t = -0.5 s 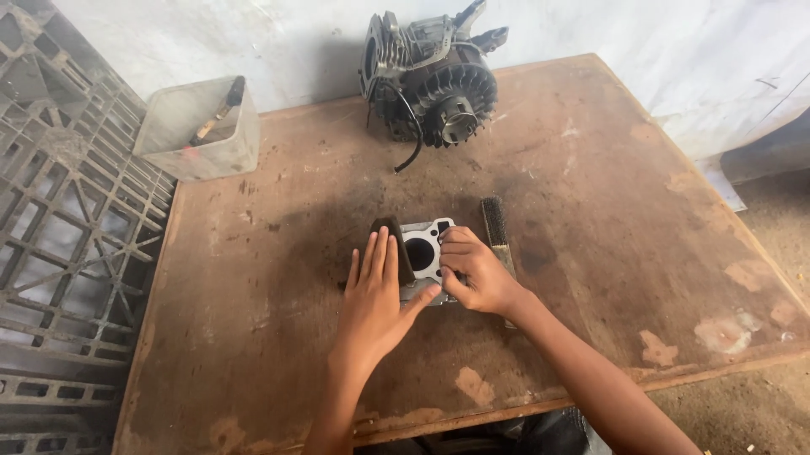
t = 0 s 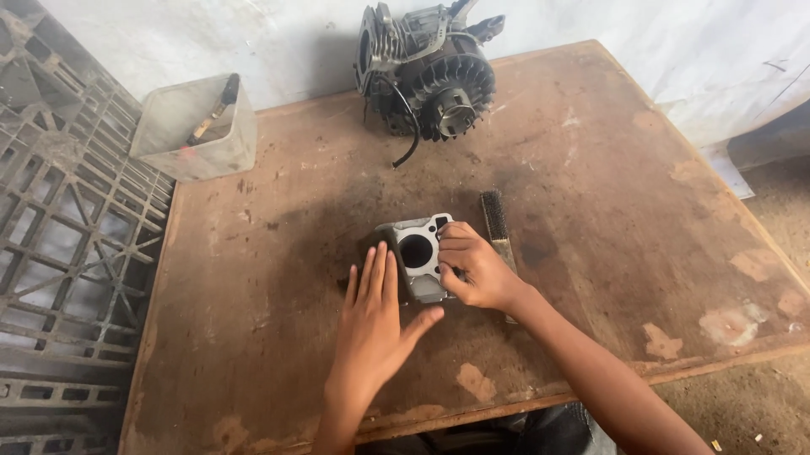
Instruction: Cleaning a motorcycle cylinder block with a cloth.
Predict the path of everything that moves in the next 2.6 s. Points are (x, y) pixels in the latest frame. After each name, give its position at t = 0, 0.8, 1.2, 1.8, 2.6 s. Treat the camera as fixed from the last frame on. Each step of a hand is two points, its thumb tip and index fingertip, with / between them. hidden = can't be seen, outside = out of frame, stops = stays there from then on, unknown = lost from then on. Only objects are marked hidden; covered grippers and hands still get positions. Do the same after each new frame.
left hand: (442, 311)/(386, 253) (445, 300)/(386, 246) (438, 309)/(385, 253) (433, 291)/(386, 241) (440, 321)/(386, 259)

